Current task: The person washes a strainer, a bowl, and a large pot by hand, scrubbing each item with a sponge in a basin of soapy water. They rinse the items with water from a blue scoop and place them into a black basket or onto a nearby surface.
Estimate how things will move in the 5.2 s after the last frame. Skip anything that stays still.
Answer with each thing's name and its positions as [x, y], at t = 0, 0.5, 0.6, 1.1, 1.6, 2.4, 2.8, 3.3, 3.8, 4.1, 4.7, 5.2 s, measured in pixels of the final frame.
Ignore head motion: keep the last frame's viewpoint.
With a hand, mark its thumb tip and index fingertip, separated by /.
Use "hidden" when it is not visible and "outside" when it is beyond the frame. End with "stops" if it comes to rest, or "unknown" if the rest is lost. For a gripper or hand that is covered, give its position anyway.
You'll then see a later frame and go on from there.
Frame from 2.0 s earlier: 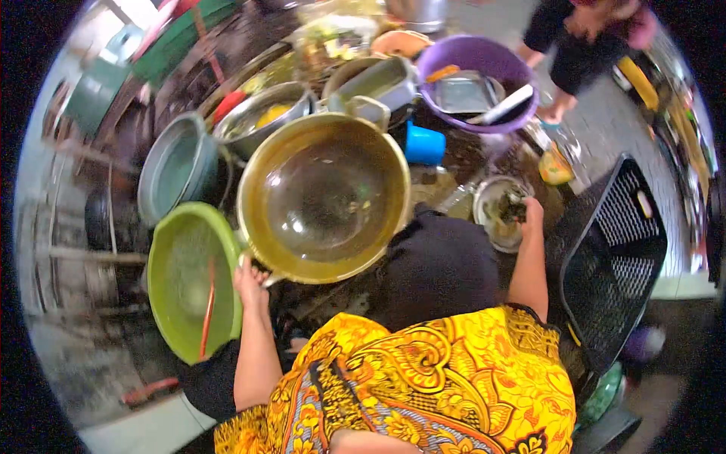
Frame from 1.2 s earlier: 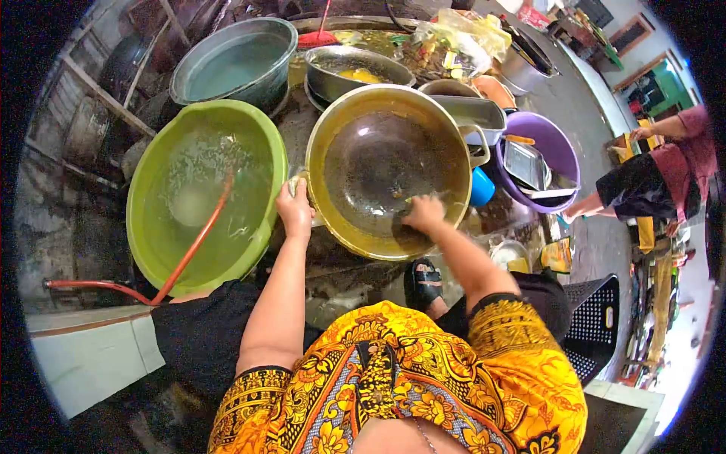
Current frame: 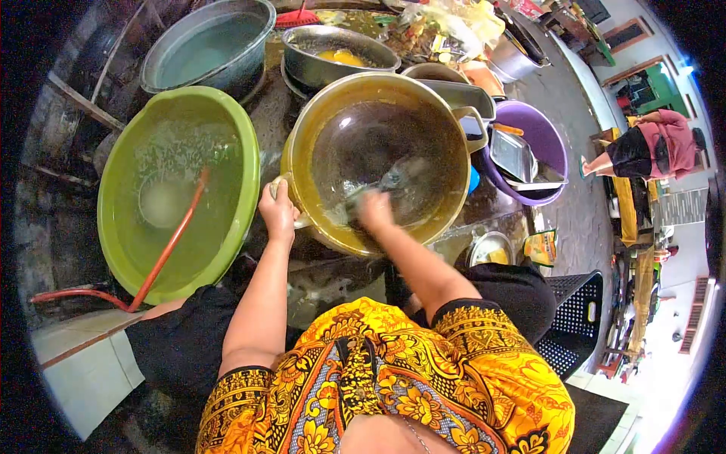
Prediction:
large brass-colored two-handled wok: [380, 165] [380, 160] [380, 159] [381, 156] [380, 162] [376, 171] [372, 166] [375, 168] [370, 170] [363, 171] stops
dark scouring sponge: [361, 200] [362, 201] [360, 200] [360, 197] [352, 211] [306, 191] [348, 239] [396, 240] [359, 235] [427, 211] [437, 201] [305, 197]
left hand: [284, 180]/[286, 184] [284, 181]/[288, 183] [284, 181]/[288, 183] [286, 177]/[289, 180] [283, 174]/[285, 181] [285, 186]/[286, 193] [284, 185]/[286, 190] [287, 182]/[289, 188] [281, 178]/[283, 187] [277, 173]/[279, 184] [271, 162]/[272, 174] [267, 168]/[269, 178]
right hand: [369, 202]/[371, 196] [374, 202]/[378, 193] [366, 207]/[368, 196] [365, 204]/[367, 196] [349, 208]/[362, 198] [304, 201]/[306, 190] [343, 252]/[343, 236] [388, 256]/[391, 245] [355, 236]/[360, 228] [411, 220]/[412, 214] [430, 213]/[426, 206] [304, 204]/[309, 195]

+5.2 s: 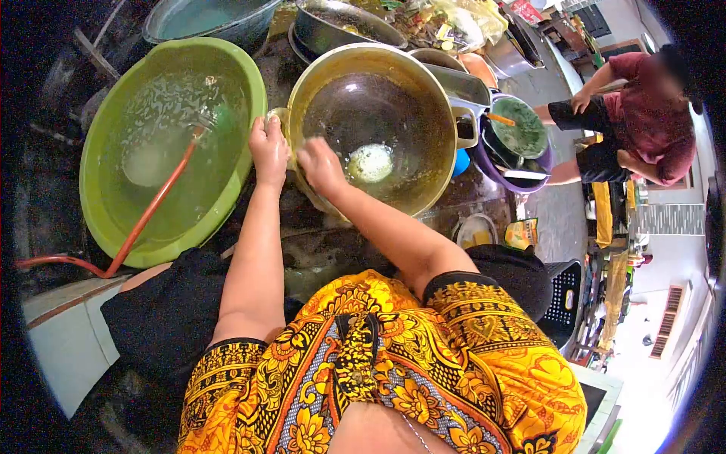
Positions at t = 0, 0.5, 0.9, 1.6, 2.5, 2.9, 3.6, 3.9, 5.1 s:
large brass-colored two-handled wok: [372, 132] [376, 135] [371, 131] [370, 131] [369, 130] [371, 113] [365, 114] [354, 113] [374, 126]
dark scouring sponge: [307, 154] [316, 160] [315, 149] [301, 98] [404, 92] [304, 65] [310, 105] [358, 195] [323, 179]
left hand: [277, 116]/[278, 127] [277, 113]/[281, 124] [277, 114]/[281, 124] [277, 112]/[280, 125] [279, 112]/[285, 121] [279, 104]/[283, 114] [274, 100]/[278, 108] [262, 92]/[268, 102] [284, 100]/[280, 105]
right hand: [306, 160]/[311, 153] [313, 166]/[317, 156] [309, 148]/[312, 140] [298, 101]/[308, 94] [418, 90]/[427, 92] [305, 66]/[315, 59] [311, 104]/[316, 93] [368, 201]/[364, 190] [330, 188]/[338, 178]

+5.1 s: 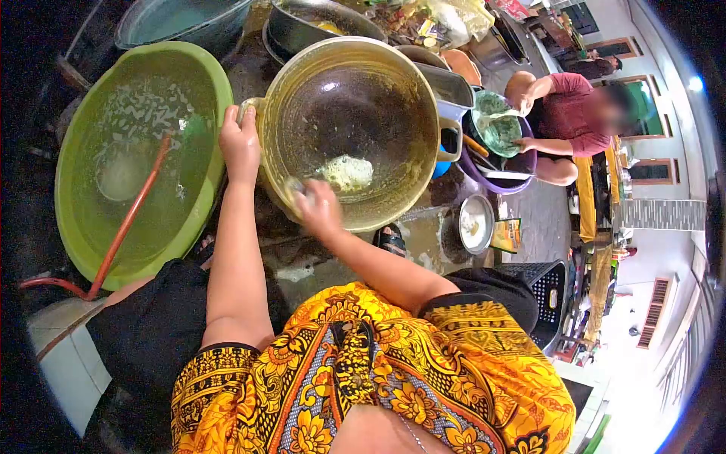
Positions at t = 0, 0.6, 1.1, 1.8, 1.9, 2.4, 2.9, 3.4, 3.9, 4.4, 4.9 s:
dark scouring sponge: [297, 190] [351, 215] [411, 170] [334, 209] [376, 199] [287, 173] [379, 208] [370, 215] [279, 169] [356, 200] [305, 74]
right hand: [304, 199]/[312, 188] [343, 215]/[352, 208] [404, 184]/[401, 176] [334, 209]/[334, 201] [377, 201]/[378, 196] [290, 182]/[296, 169] [376, 200]/[377, 198] [370, 220]/[373, 210] [280, 187]/[286, 168] [358, 200]/[359, 192] [300, 81]/[314, 76]

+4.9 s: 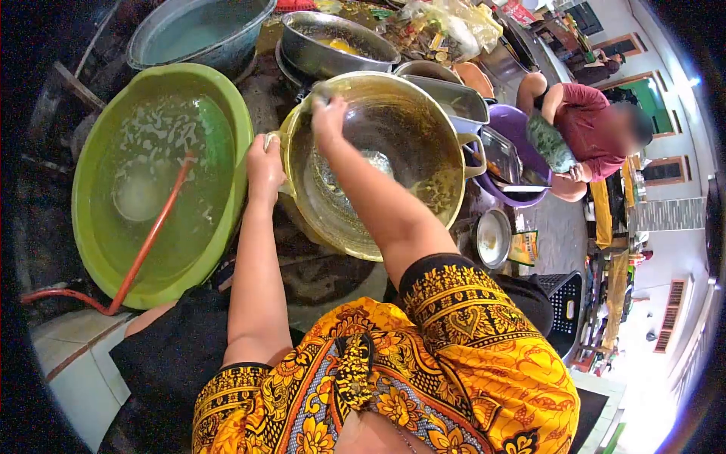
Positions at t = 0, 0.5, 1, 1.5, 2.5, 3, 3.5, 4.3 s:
dark scouring sponge: [321, 96] [305, 125] [336, 120] [445, 161] [304, 217] [421, 212] [396, 229] [374, 235]
left hand: [275, 138]/[279, 144] [276, 139]/[279, 145] [277, 135]/[281, 140] [278, 133]/[279, 137] [289, 173]/[275, 162] [286, 157]/[279, 151] [284, 152]/[279, 146] [286, 144]/[279, 132]
right hand: [316, 105]/[330, 99] [304, 130]/[316, 119] [329, 125]/[342, 116] [436, 194]/[433, 185] [296, 224]/[305, 204] [409, 227]/[416, 215] [391, 229]/[394, 222] [382, 239]/[383, 235]

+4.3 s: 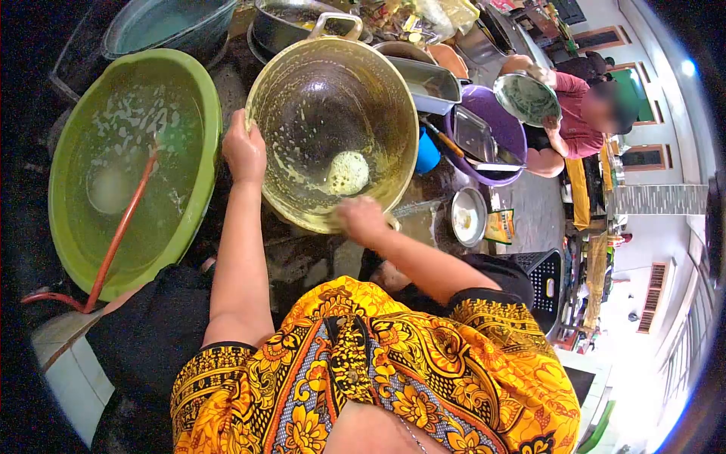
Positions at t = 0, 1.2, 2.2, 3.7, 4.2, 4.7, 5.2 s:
dark scouring sponge: [345, 212] [359, 205] [363, 203] [312, 210] [365, 207] [401, 177] [389, 173]
left hand: [253, 121]/[246, 110] [251, 118]/[245, 105] [258, 152]/[254, 149] [251, 130]/[241, 119] stops
right hand: [352, 216]/[353, 212] [358, 205]/[357, 200] [360, 205]/[356, 198] [318, 219]/[314, 209] [366, 208]/[360, 204] [390, 192]/[388, 187] [388, 184]/[382, 179]

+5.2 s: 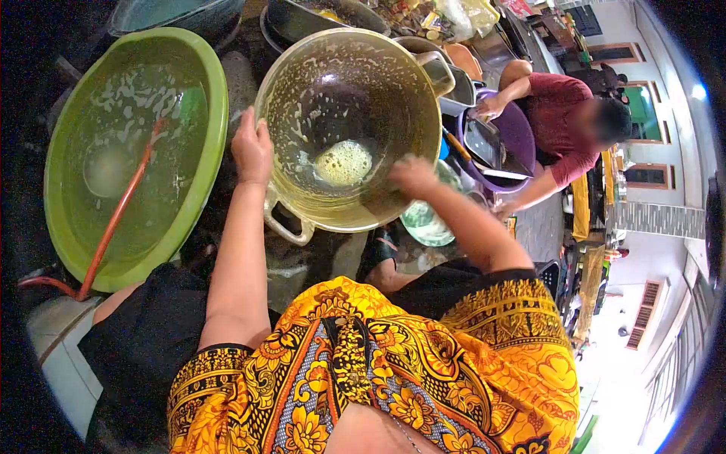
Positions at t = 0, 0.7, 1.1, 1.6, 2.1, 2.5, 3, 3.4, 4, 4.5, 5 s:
dark scouring sponge: [399, 173] [306, 200] [426, 130] [327, 206] [387, 182] [391, 198] [379, 200] [293, 185] [324, 164] [359, 198] [282, 166]
right hand: [397, 184]/[391, 178] [308, 208]/[316, 206] [419, 148]/[417, 144] [324, 210]/[327, 200] [377, 194]/[374, 189] [387, 213]/[380, 207] [374, 214]/[370, 205] [297, 193]/[300, 186] [321, 170]/[334, 149] [367, 198]/[365, 188] [278, 177]/[287, 157]

